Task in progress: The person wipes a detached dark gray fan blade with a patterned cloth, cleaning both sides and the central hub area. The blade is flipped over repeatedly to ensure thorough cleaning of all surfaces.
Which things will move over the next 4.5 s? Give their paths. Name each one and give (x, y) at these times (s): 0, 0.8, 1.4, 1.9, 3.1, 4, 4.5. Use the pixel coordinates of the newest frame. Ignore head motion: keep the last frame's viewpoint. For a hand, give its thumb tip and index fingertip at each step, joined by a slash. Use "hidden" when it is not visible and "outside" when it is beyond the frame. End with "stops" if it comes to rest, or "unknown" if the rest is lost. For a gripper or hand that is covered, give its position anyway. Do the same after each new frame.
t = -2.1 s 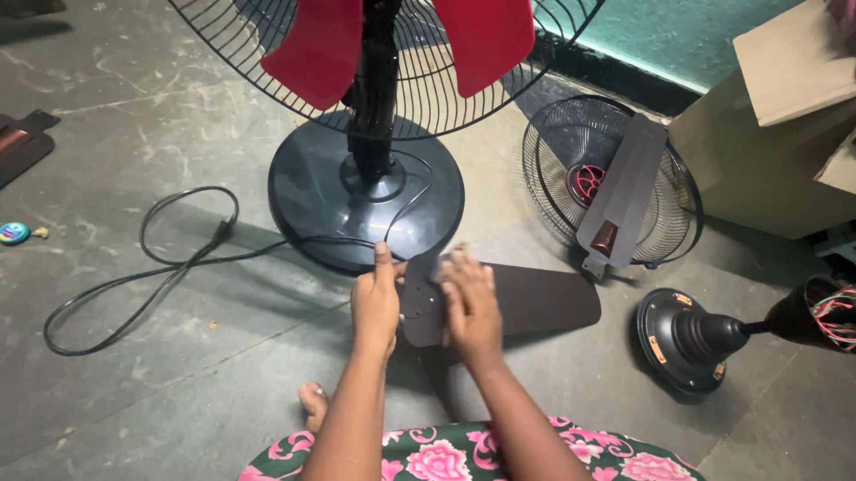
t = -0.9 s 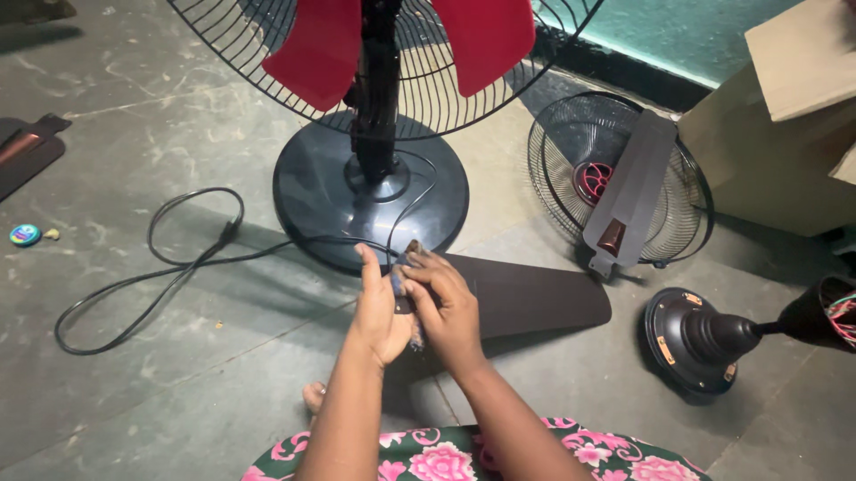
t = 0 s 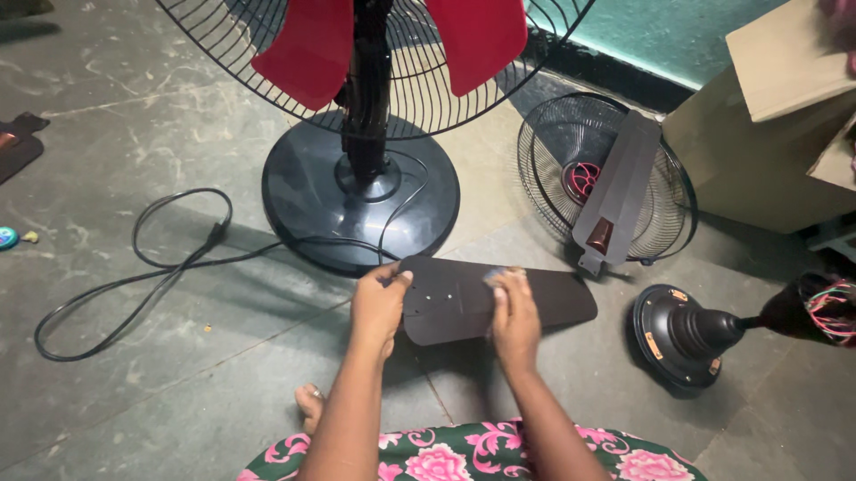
dark gray fan blade: (487, 301) (489, 291) stops
patterned cloth: (504, 281) (516, 283) (510, 283) (505, 286) (511, 268) (484, 276) (490, 275)
left hand: (410, 271)/(412, 265) (410, 271)/(408, 254) (403, 265)/(383, 252) (424, 281)/(397, 258) (413, 267)/(426, 271) (402, 263)/(411, 270) (399, 263)/(408, 267)
right hand: (501, 289)/(499, 277) (514, 311)/(514, 280) (507, 312)/(507, 278) (501, 316)/(502, 281) (512, 310)/(506, 263) (485, 326)/(477, 281) (496, 323)/(476, 283)

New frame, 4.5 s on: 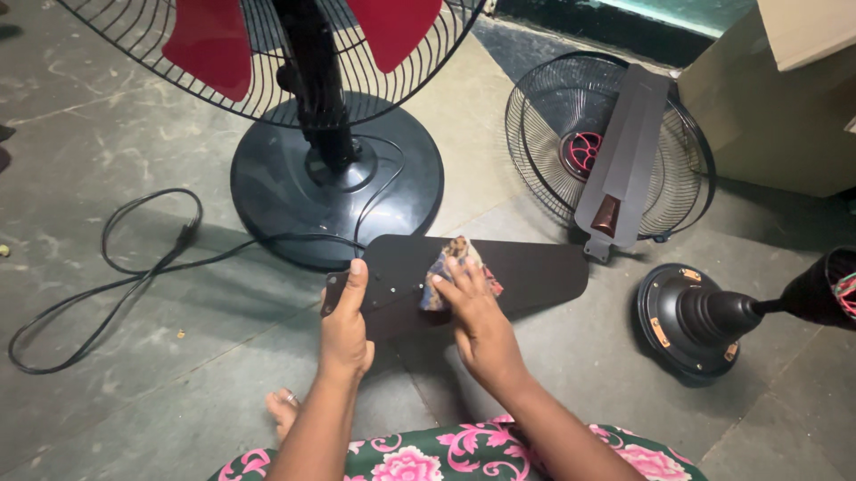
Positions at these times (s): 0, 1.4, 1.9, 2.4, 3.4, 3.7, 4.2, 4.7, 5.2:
dark gray fan blade: (457, 282) (461, 285) (467, 296) stops
patterned cloth: (457, 271) (476, 267) (492, 256) stops
left hand: (352, 266)/(365, 268) (367, 273)/(391, 266) (390, 298)/(417, 280) (389, 300)/(418, 282) (390, 300)/(423, 289) stops
right hand: (467, 323)/(440, 282) (473, 317)/(447, 281) (470, 299)/(476, 276) (469, 296)/(483, 268) stops

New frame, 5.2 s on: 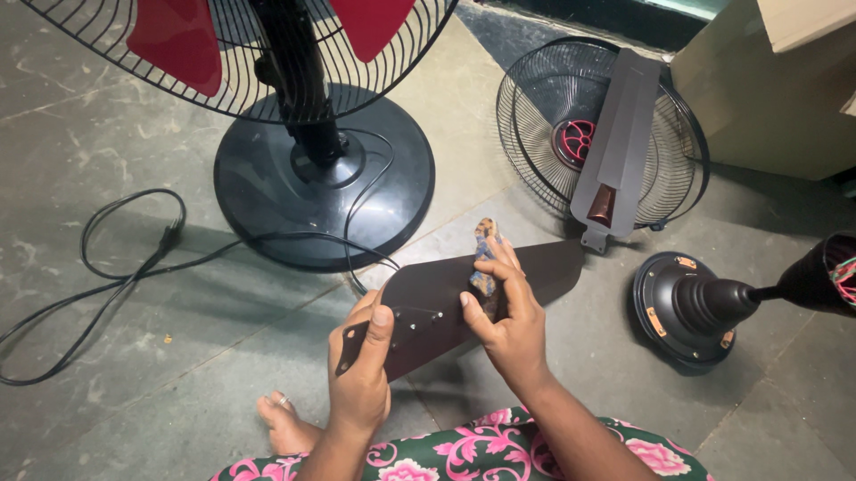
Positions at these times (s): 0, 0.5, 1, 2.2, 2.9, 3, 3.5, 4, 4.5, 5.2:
dark gray fan blade: (459, 302) (453, 295) (450, 289) (430, 282) (432, 283) (432, 283) (431, 282) (429, 284) (425, 279) (429, 287)
patterned cloth: (487, 258) (488, 258) (380, 261) (446, 244) (376, 302) (364, 306) (351, 305) (406, 274) (504, 261) (498, 240)
left hand: (382, 305)/(415, 294) (360, 287)/(392, 264) (339, 275)/(373, 268) (295, 268)/(340, 254) (288, 266)/(342, 254) (286, 263)/(344, 255) (284, 267)/(357, 259) (338, 262)/(348, 245) (322, 255)/(334, 248) (309, 263)/(330, 264)
right hand: (465, 295)/(479, 264) (474, 291)/(492, 251) (376, 305)/(364, 275) (444, 267)/(443, 235) (374, 342)/(368, 310) (375, 352)/(355, 322) (361, 346)/(348, 321) (390, 315)/(396, 274) (505, 307)/(504, 258) (502, 284)/(502, 234)

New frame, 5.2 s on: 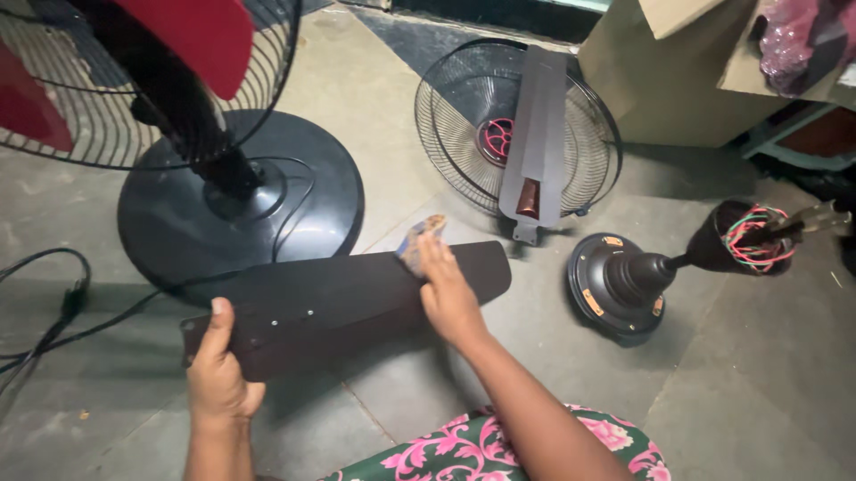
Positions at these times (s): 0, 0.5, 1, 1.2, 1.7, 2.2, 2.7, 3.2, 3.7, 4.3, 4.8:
dark gray fan blade: (354, 303) (358, 304) (351, 302) (351, 303) (352, 302) (351, 301) (355, 300) (351, 301) (337, 307) (339, 304) (344, 301)
patterned cloth: (421, 244) (497, 247) (500, 262) (452, 264) (490, 247) (413, 248) (493, 240) (502, 254) (364, 307) (437, 286) (467, 275)
left hand: (217, 302)/(243, 298) (221, 305)/(240, 299) (218, 299)/(235, 291) (216, 299)/(237, 289) (217, 298)/(235, 288) (217, 299)/(241, 289) (220, 299)/(244, 289) (208, 293)/(228, 283) (189, 296)/(219, 286) (187, 296)/(223, 286) (192, 296)/(232, 288)
right hand: (432, 286)/(424, 238) (495, 266)/(503, 239) (479, 279)/(502, 259) (436, 301)/(452, 265) (485, 272)/(491, 239) (412, 295)/(408, 249) (491, 260)/(497, 235) (483, 265)/(501, 252) (385, 351)/(363, 316) (444, 296)/(441, 284) (464, 276)/(473, 263)

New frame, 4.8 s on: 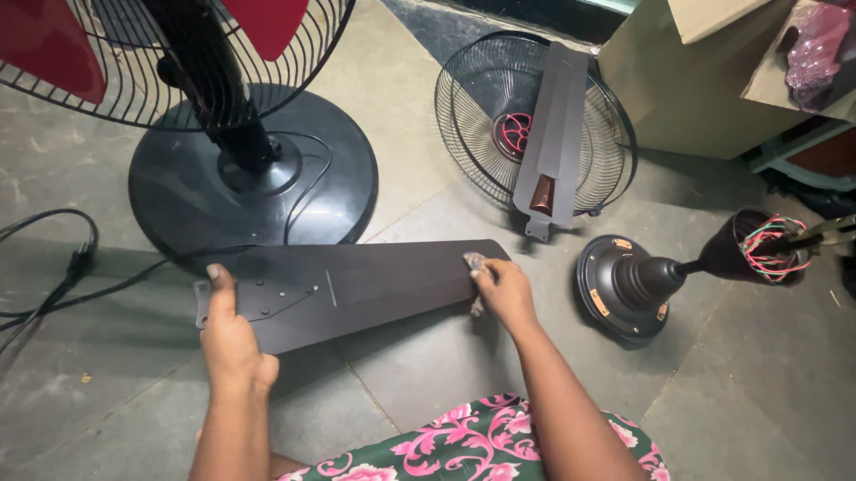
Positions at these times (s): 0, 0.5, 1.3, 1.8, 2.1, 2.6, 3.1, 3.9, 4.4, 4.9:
dark gray fan blade: (361, 287) (358, 288) (357, 288) (359, 289) (361, 286) (360, 288) (361, 289) (366, 291) (378, 289) (378, 290)
patterned cloth: (477, 273) (473, 268) (473, 267) (454, 272) (389, 297) (477, 270) (420, 294) (431, 258) (513, 248) (479, 242)
left hand: (213, 270)/(251, 266) (211, 270)/(247, 267) (210, 270)/(247, 267) (213, 271)/(248, 266) (214, 268)/(252, 269) (214, 270)/(253, 270) (214, 273)/(253, 271) (224, 273)/(257, 266) (247, 282)/(288, 264) (247, 283)/(289, 261)
right hand: (476, 273)/(484, 261) (457, 279)/(482, 262) (453, 283)/(481, 264) (442, 286)/(459, 266) (398, 330)/(390, 307) (480, 277)/(480, 264) (431, 304)/(424, 289) (435, 286)/(425, 256) (509, 248)/(522, 235) (467, 252)/(482, 232)

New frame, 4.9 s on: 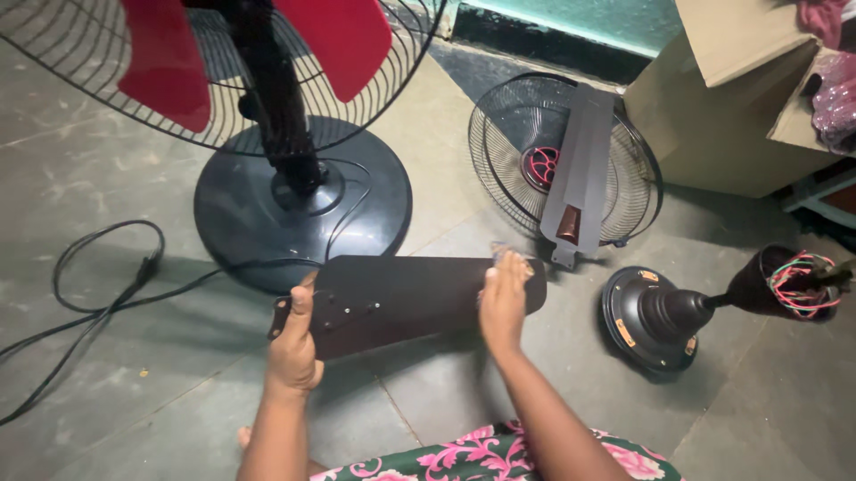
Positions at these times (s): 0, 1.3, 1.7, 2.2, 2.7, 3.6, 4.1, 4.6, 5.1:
dark gray fan blade: (411, 299) (410, 295) (407, 301) (404, 299) (382, 287) (385, 303) (401, 300) stops
patterned cloth: (506, 263) (347, 327) (388, 308) (483, 276) (482, 280) (457, 322) (407, 315) (477, 277) (325, 281)
left hand: (297, 285)/(332, 269) (264, 285)/(314, 273) (269, 284)/(319, 269) (274, 291)/(324, 275) (239, 300)/(286, 264) (283, 287)/(281, 266) (287, 280)/(322, 253) (275, 284)/(326, 262) (273, 286)/(327, 263)
right hand: (494, 272)/(509, 254) (358, 373)/(337, 338) (411, 347)/(385, 322) (489, 291)/(490, 258) (487, 288)/(477, 273) (472, 328)/(456, 317) (392, 347)/(387, 313) (474, 285)/(481, 263) (328, 308)/(313, 288)

